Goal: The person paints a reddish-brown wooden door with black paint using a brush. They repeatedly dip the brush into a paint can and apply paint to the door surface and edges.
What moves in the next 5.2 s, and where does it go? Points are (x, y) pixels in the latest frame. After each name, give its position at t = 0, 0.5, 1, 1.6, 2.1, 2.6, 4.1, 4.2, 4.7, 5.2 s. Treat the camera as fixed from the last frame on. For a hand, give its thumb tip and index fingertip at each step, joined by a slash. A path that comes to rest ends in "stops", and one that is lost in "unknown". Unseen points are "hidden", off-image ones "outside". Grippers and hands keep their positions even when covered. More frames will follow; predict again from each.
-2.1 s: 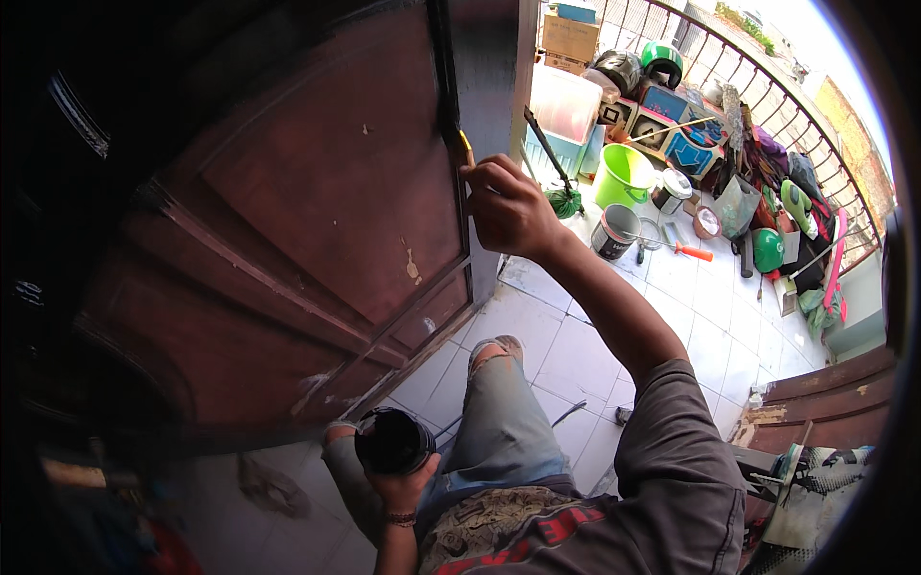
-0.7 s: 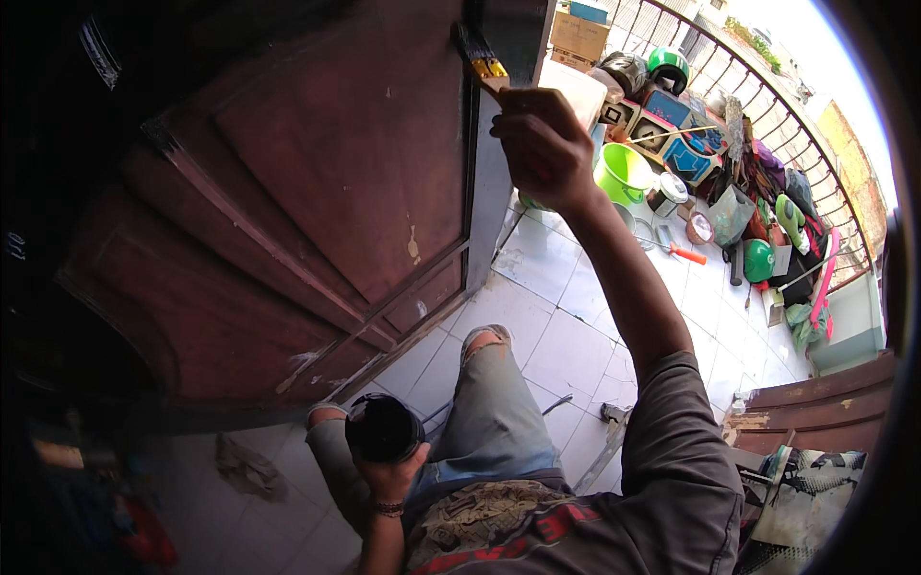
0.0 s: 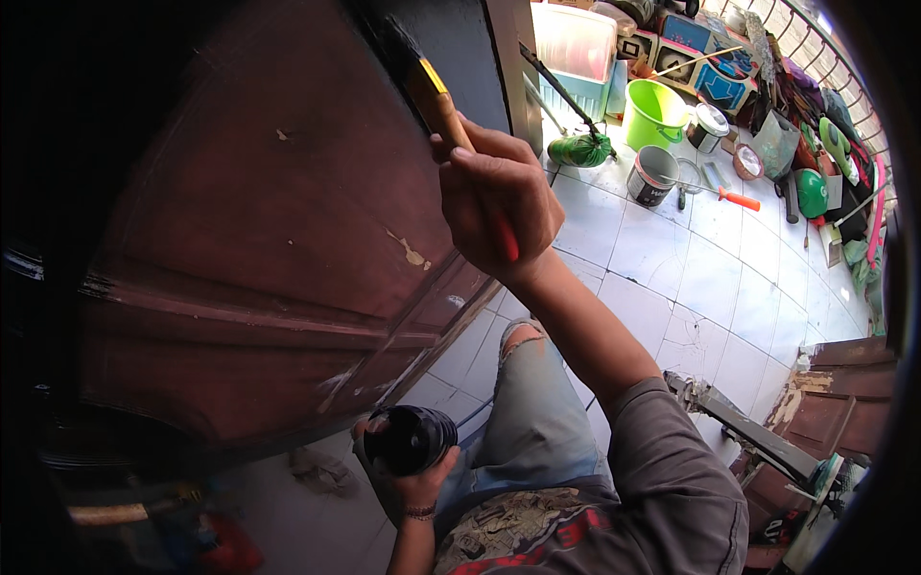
paintbrush with red-tipped wooden handle: (448, 122) (448, 118) (458, 151) (455, 96) (473, 141) (469, 184) (473, 175) (487, 213) (465, 160) (470, 330)
black plastic paint container: (409, 440) (403, 432) (394, 438) (393, 455) (378, 464) (383, 444) (379, 448) (379, 445) (386, 450) (382, 437)
left hand: (459, 451)/(403, 418) (450, 440)/(419, 410) (437, 443)/(398, 411) (440, 462)/(380, 432) (419, 470)/(372, 443) (431, 453)/(397, 418) (427, 457)/(389, 424) (430, 452)/(392, 417) (434, 458)/(396, 427) (415, 456)/(360, 428)
right hand: (439, 159)/(458, 146) (456, 151)/(465, 136) (472, 181)/(480, 172) (467, 91)/(475, 92) (485, 176)/(493, 163) (475, 208)/(482, 203) (477, 203)/(486, 195) (489, 233)/(495, 228) (470, 195)/(480, 178) (506, 340)/(504, 318)

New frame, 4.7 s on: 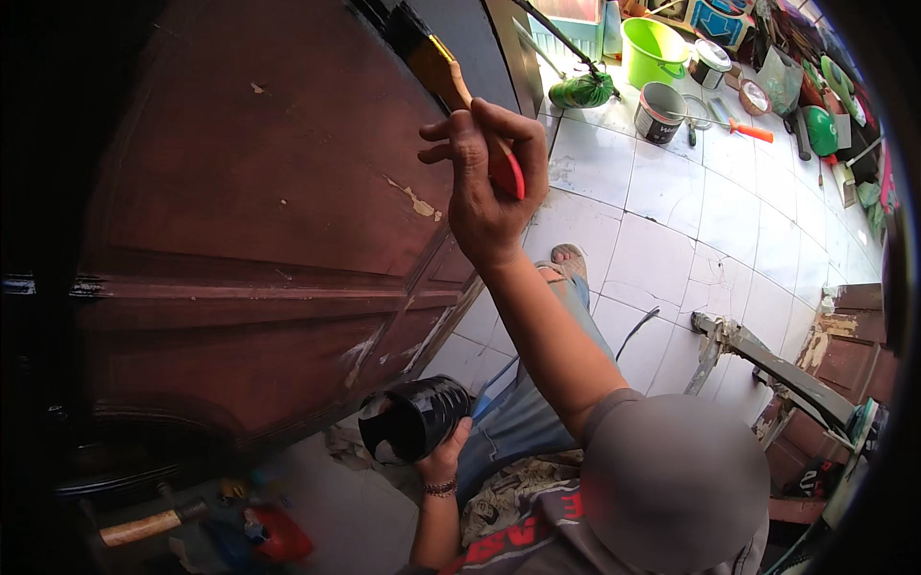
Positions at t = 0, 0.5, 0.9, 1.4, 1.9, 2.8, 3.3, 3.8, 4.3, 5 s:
paintbrush with red-tipped wooden handle: (453, 89) (485, 271) (382, 499) (389, 506) (377, 511) (386, 506) (387, 504) (362, 501) (381, 466) (387, 424)
black plastic paint container: (414, 418) (409, 404) (400, 455) (392, 477) (399, 473) (397, 461) (401, 458) (400, 456) (391, 459) (390, 463)
left hand: (465, 420)/(422, 392) (445, 421)/(385, 398) (412, 455)/(354, 454) (406, 467)/(346, 474) (404, 466)/(350, 472) (395, 460)/(351, 465) (399, 460)/(357, 463) (399, 458)/(356, 464) (399, 461)/(351, 469) (395, 465)/(350, 473)
right hand: (464, 124)/(472, 107) (525, 276)/(521, 253) (426, 515)/(386, 514) (408, 501)/(384, 511) (397, 518)/(380, 519) (410, 509)/(392, 517) (404, 509)/(390, 510) (362, 500)/(359, 498) (378, 469)/(381, 454) (385, 427)/(394, 407)

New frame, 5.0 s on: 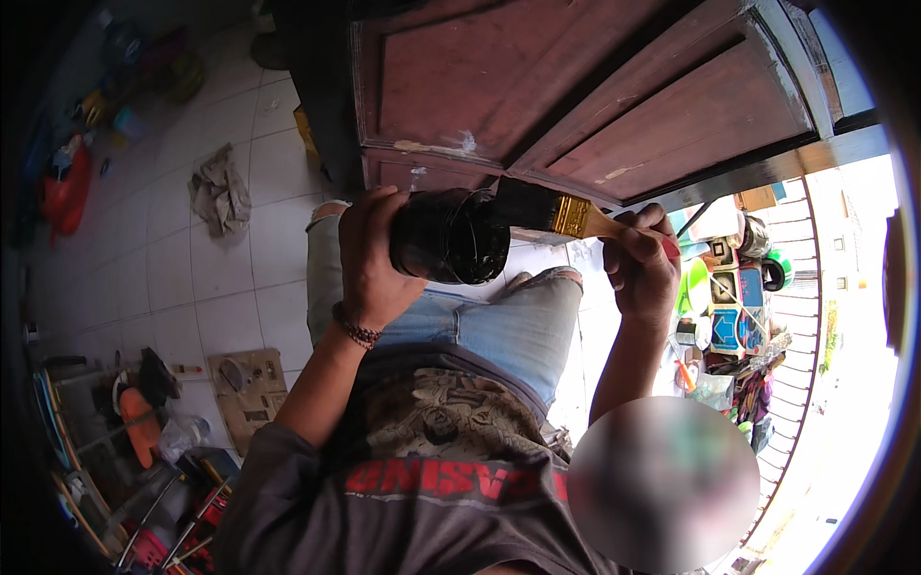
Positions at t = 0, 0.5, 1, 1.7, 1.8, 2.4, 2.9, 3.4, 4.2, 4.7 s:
paintbrush with red-tipped wooden handle: (591, 221) (526, 265) (518, 267) (529, 243) (526, 241) (541, 238) (551, 252) (584, 255) (652, 214) (721, 214)
black plastic paint container: (449, 236) (457, 245) (457, 249) (459, 244) (458, 243) (460, 246) (455, 243) (445, 235) (468, 249) (462, 246)
left hand: (424, 242)/(405, 194) (423, 245)/(418, 198) (420, 250)/(418, 203) (421, 248)/(422, 199) (421, 248)/(422, 199) (423, 255)/(423, 203) (430, 260)/(422, 206) (453, 280)/(430, 216) (482, 295)/(472, 230) (476, 293)/(464, 226)
right hand: (632, 227)/(635, 227) (564, 305)/(541, 293) (561, 281)/(543, 287) (535, 252)/(542, 236) (536, 252)/(546, 239) (546, 248)/(561, 240) (565, 259)/(580, 249) (608, 270)/(603, 267) (645, 227)/(650, 224) (719, 229)/(723, 226)

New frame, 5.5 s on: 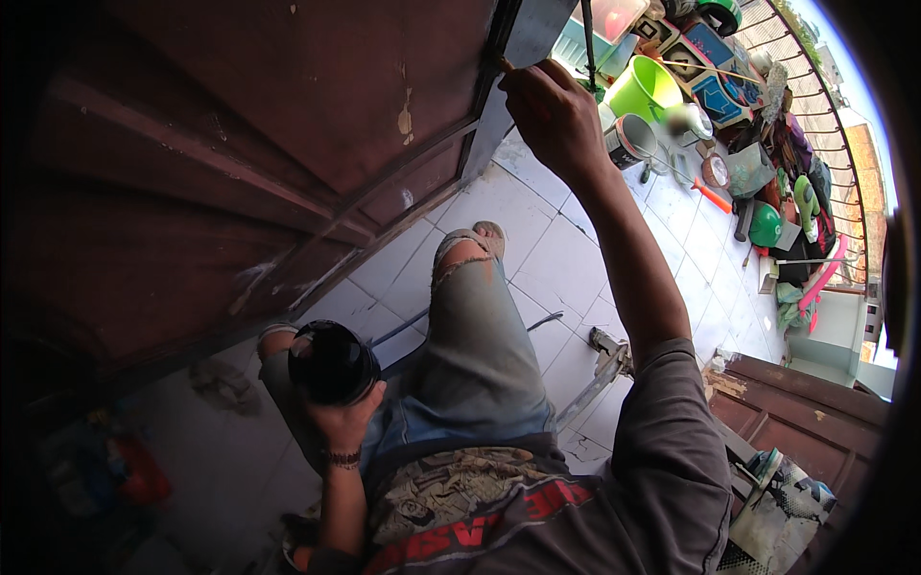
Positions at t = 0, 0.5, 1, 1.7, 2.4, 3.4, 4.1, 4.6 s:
paintbrush with red-tipped wooden handle: (507, 68) (480, 137) (506, 87) (484, 129) (483, 133) (503, 110) (489, 139) (548, 6)
right hand: (513, 94)/(508, 84) (480, 168)/(471, 165) (498, 131)/(490, 121) (491, 141)/(485, 135) (481, 171)/(471, 169) (505, 137)/(499, 132) (491, 164)/(485, 160) (541, 69)/(529, 60)

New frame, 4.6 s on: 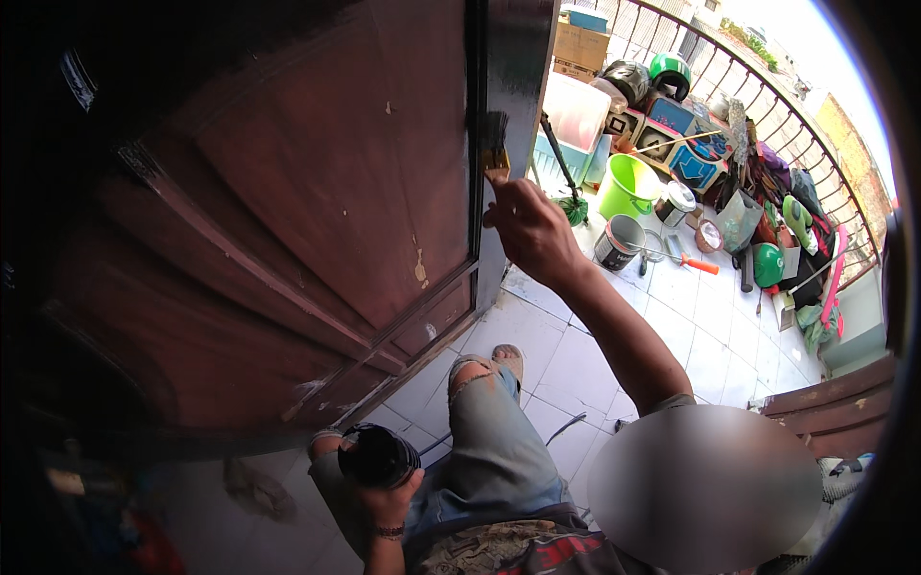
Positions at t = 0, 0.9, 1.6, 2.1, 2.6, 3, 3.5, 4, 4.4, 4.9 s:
paintbrush with red-tipped wooden handle: (498, 175) (494, 66) (498, 291) (494, 280) (477, 285) (486, 288) (481, 287) (495, 271) (496, 281) (463, 299)
black plastic paint container: (378, 457) (386, 457) (382, 444) (386, 442) (385, 444) (394, 436) (391, 438) stops
left hand: (422, 477)/(358, 441) (432, 473)/(372, 435) (423, 457)/(389, 422) (427, 457)/(396, 420) (427, 461)/(390, 417) (438, 453)/(392, 407) (437, 455)/(395, 410) (436, 455)/(390, 409) (434, 457)/(391, 412) (432, 455)/(382, 408)
right hand: (502, 223)/(491, 221) (499, 149)/(488, 145) (505, 293)/(504, 290) (490, 298)/(492, 289) (477, 311)/(478, 297) (484, 312)/(483, 300) (477, 314)/(477, 300) (492, 291)/(491, 282) (491, 305)/(494, 297) (461, 321)/(459, 314)

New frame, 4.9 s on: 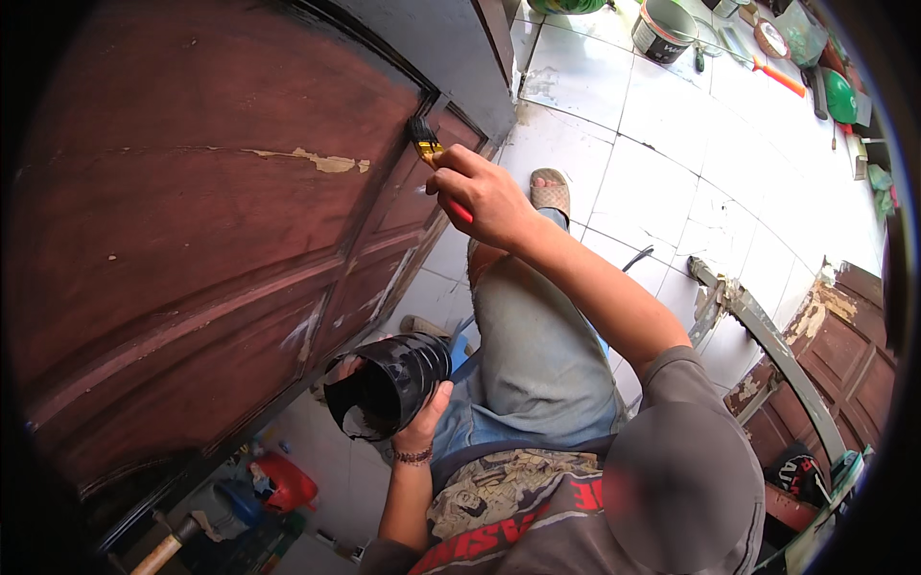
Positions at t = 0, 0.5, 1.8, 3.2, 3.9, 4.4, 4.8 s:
paintbrush with red-tipped wooden handle: (436, 161) (435, 147) (347, 523) (318, 526) (338, 522) (317, 495) (334, 444)
black plastic paint container: (386, 384) (386, 389) (349, 483) (351, 467) (355, 458) (354, 443) (341, 432)
left hand: (445, 383)/(371, 344) (447, 394)/(379, 354) (358, 468)/(310, 486) (358, 457)/(314, 480) (359, 451)/(318, 471) (369, 440)/(323, 458) (371, 430)/(319, 442)
right hand: (445, 193)/(434, 187) (440, 176)/(430, 170) (357, 521)/(337, 525) (311, 522)/(298, 524) (344, 526)/(334, 527) (307, 494)/(301, 480) (327, 434)/(333, 416)

